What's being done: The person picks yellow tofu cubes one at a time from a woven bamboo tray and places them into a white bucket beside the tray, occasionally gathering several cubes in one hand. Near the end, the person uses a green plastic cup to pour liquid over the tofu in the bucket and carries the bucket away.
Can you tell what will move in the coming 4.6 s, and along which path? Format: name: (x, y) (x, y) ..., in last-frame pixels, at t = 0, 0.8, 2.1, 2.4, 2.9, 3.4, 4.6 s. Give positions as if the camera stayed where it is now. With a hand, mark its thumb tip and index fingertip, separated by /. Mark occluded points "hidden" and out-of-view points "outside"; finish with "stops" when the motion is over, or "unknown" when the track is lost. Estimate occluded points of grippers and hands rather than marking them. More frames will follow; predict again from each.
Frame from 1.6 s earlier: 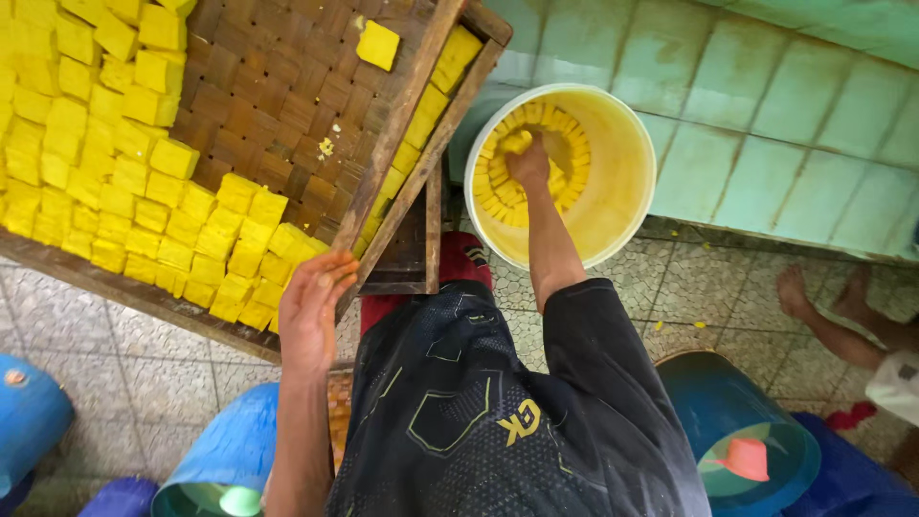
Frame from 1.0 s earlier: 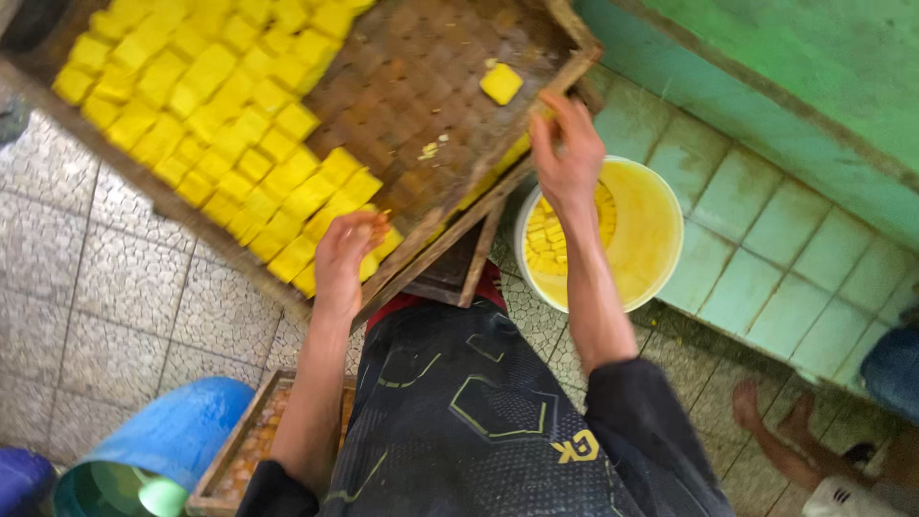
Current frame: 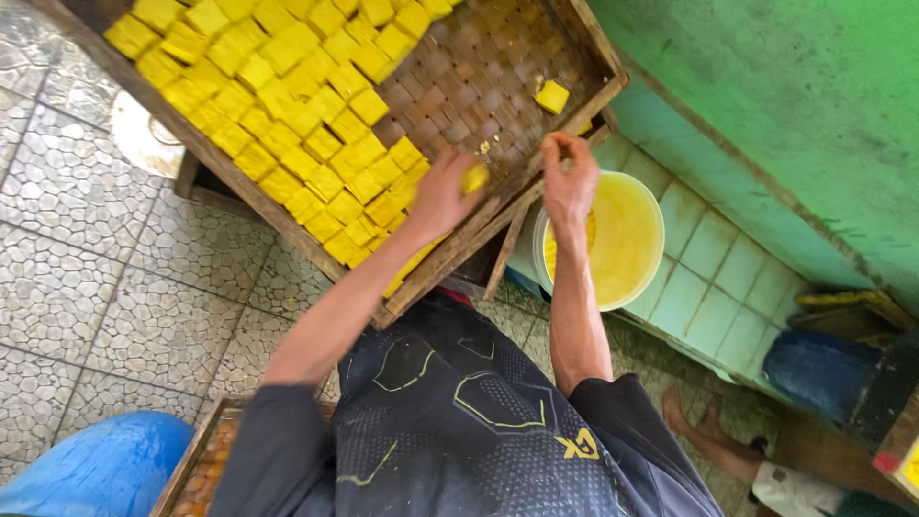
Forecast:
broken yellow tofu cube: (475, 178) (540, 69) stops
stack of yellow tofu cubes: hidden outside (358, 158) (336, 160) (324, 153) (514, 213) (578, 221)
left hand: (479, 190)/(476, 162) (353, 247)/(349, 232) (326, 144)/(357, 137) (301, 148)/(336, 134) (260, 149)/(305, 119) (466, 201)/(499, 197) (390, 213)/(395, 204)
right hand: (547, 142)/(550, 137) outside (410, 1)/outside (393, 23)/(413, 1) (336, 153)/(334, 110) (518, 224)/(518, 187) (611, 208)/(613, 202)

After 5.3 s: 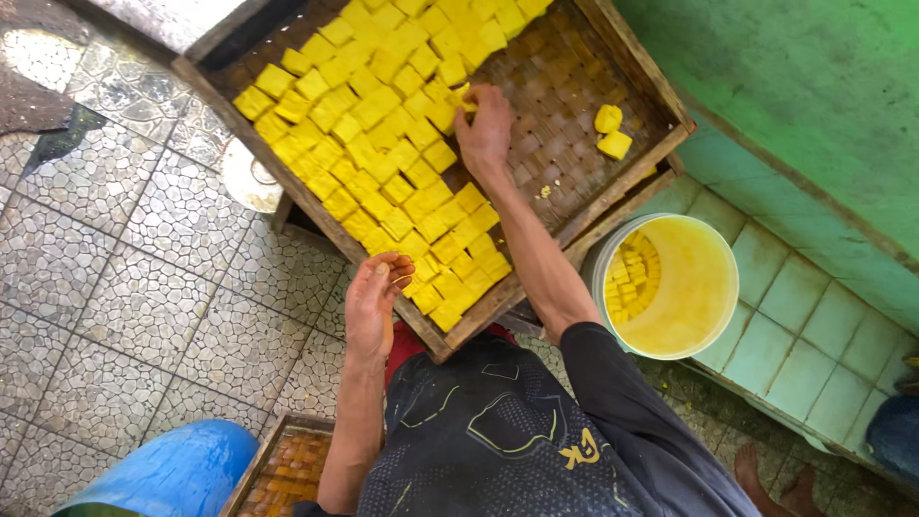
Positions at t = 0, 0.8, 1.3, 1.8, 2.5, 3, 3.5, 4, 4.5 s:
stack of yellow tofu cubes: (464, 99) (385, 192) (376, 230) (349, 227) (554, 283) (596, 260) hidden hidden hidden
left hand: (384, 267)/(394, 256) (361, 193)/(363, 179) (347, 220)/(380, 207) (293, 227)/(345, 204) (532, 258)/(549, 239) (499, 283)/(501, 271) (473, 253)/(479, 244) (398, 267)/(408, 254) (375, 257)/(385, 245)
right hand: (456, 104)/(469, 91) (397, 200)/(395, 159) (425, 175)/(439, 156) (388, 164)/(405, 136) (553, 275)/(563, 242) (584, 252)/(604, 237) (704, 174)/(716, 153) outside outside

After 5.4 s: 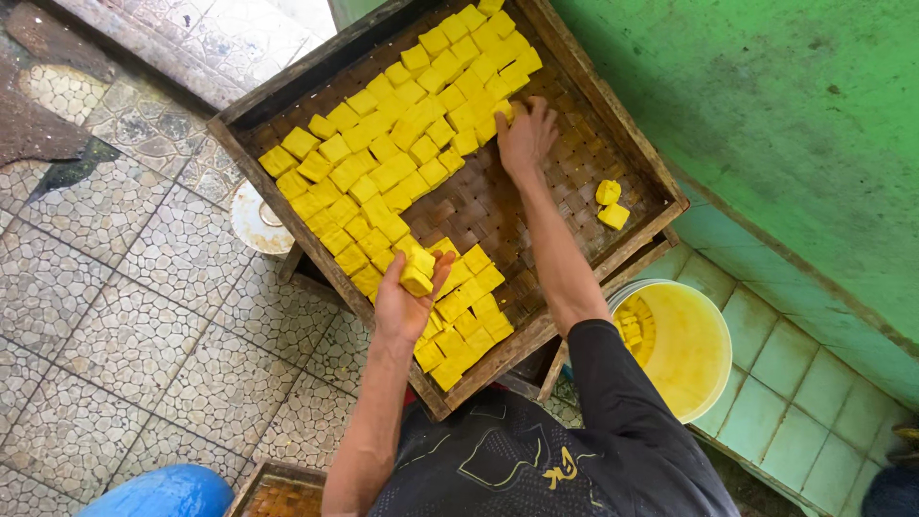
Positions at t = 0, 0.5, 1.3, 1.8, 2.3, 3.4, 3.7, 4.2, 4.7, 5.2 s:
stack of yellow tofu cubes: (416, 269) (401, 283) (473, 298) (592, 368) hidden hidden hidden hidden hidden hidden
stack of yellow tofu cubes: hidden hidden hidden hidden hidden hidden (436, 172) (404, 190) (335, 303) (322, 290)
left hand: (399, 253)/(425, 251) (370, 272)/(400, 265) (434, 269)/(487, 251) (504, 330)/(512, 317) (456, 324)/(465, 312) (328, 315)/(347, 300) (342, 314)/(359, 299) (340, 305)/(357, 291) (302, 292)/(321, 282) (275, 291)/(300, 274)
right hand: (499, 108)/(516, 95) (469, 125)/(484, 111) (465, 339)/(475, 272) (597, 349)/(589, 358) (622, 331)/(618, 312) (538, 176)/(553, 168) (422, 175)/(438, 163) (392, 197)/(408, 181) (390, 233)/(402, 217) (347, 246)/(355, 219)

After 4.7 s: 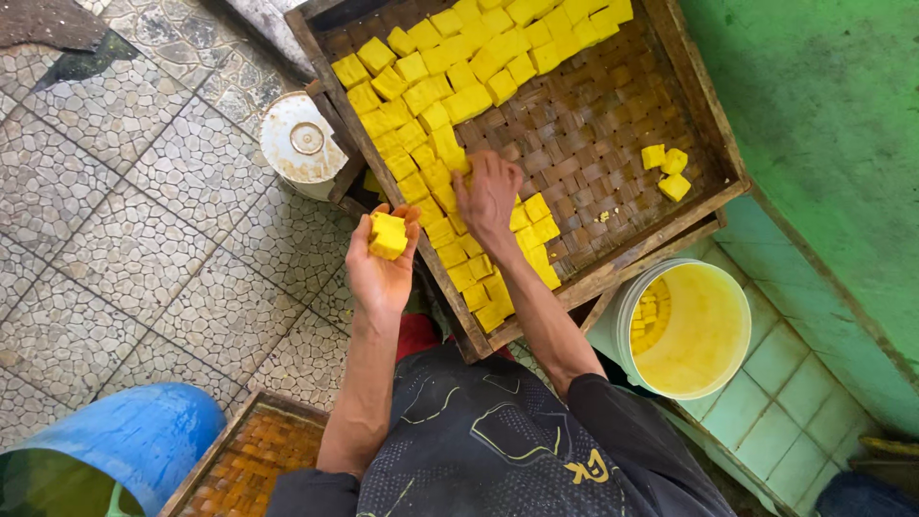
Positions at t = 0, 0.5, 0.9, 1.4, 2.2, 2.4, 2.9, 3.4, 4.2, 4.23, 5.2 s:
stack of yellow tofu cubes: (388, 236) (379, 219) (394, 228) (436, 208) (378, 220) (374, 214) (585, 272) (649, 322) (649, 322) (649, 322) hidden
stack of yellow tofu cubes: hidden hidden hidden hidden hidden hidden hidden hidden (538, 240) (536, 239) (449, 252)
left hand: (364, 217)/(384, 209) (340, 210)/(366, 197) (356, 205)/(386, 191) (384, 192)/(422, 177) (311, 219)/(360, 186) (308, 212)/(360, 178) (557, 246)/(591, 235) (555, 287)/(559, 285) (523, 227)/(546, 213) (522, 228)/(544, 214) (429, 230)/(448, 227)
right hand: (455, 172)/(470, 156) (416, 176)/(430, 148) (454, 208)/(449, 183) (445, 236)/(453, 193) (424, 178)/(439, 158) (424, 209)/(430, 178) (609, 305)/(601, 252) (619, 339)/(623, 346) (549, 252)/(561, 239) (541, 248)/(554, 234) (507, 219)/(520, 207)

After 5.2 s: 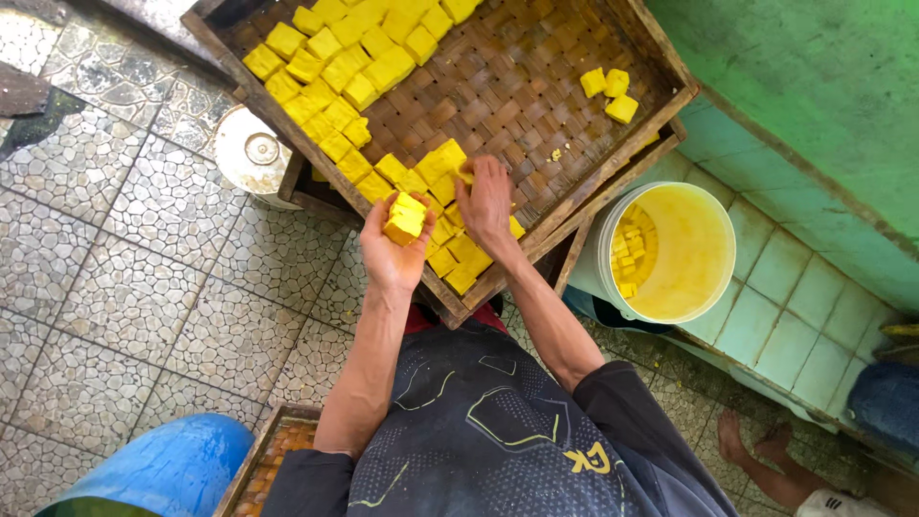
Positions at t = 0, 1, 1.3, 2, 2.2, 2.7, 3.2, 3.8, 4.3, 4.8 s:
stack of yellow tofu cubes: (405, 218) (434, 225) (632, 251) (640, 234) (640, 234) hidden hidden hidden hidden hidden
stack of yellow tofu cubes: hidden hidden hidden hidden hidden outside outside (419, 155) (416, 175) (394, 178)
left hand: (380, 201)/(397, 193) (374, 201)/(412, 176) (567, 249)/(571, 229) (486, 227)/(490, 218) (474, 206)/(480, 195) (406, 206)/(416, 193) (390, 156)/(399, 144) (399, 134)/(414, 132) (396, 164)/(414, 156) (363, 168)/(385, 154)
right hand: (458, 174)/(468, 160) (429, 261)/(438, 194) (653, 258)/(624, 224) (625, 271)/(630, 261) (669, 168)/(665, 167) outside outside outside outside (412, 43)/(429, 27)

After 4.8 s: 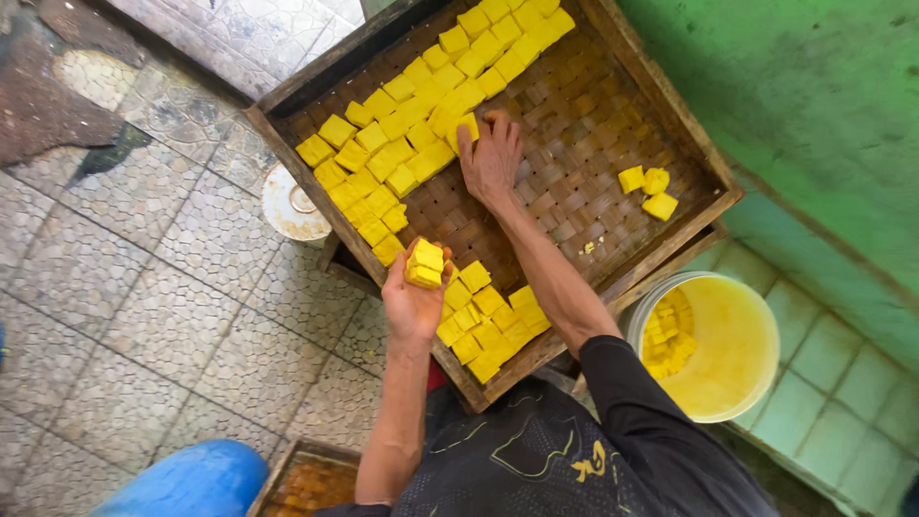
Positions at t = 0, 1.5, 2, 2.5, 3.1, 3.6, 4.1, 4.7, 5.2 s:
stack of yellow tofu cubes: (425, 264) (638, 310) hidden hidden hidden hidden hidden hidden hidden
stack of yellow tofu cubes: hidden hidden hidden (550, 16) (438, 133) (431, 225) (426, 224) (503, 246) (684, 350)
left hand: (396, 253)/(418, 241) (538, 315)/(541, 305) (494, 284)/(503, 272) (405, 266)/(417, 253) (423, 119)/(432, 112) (412, 215)/(432, 200) (402, 211)/(418, 204) (464, 218)/(511, 208) (617, 309)/(629, 306)
right hand: (453, 135)/(472, 121) (667, 294)/(685, 308) (630, 159)/(647, 138) (547, 13)/(558, 1) outside outside outside (496, 281)/(537, 227) (690, 351)/(679, 340)

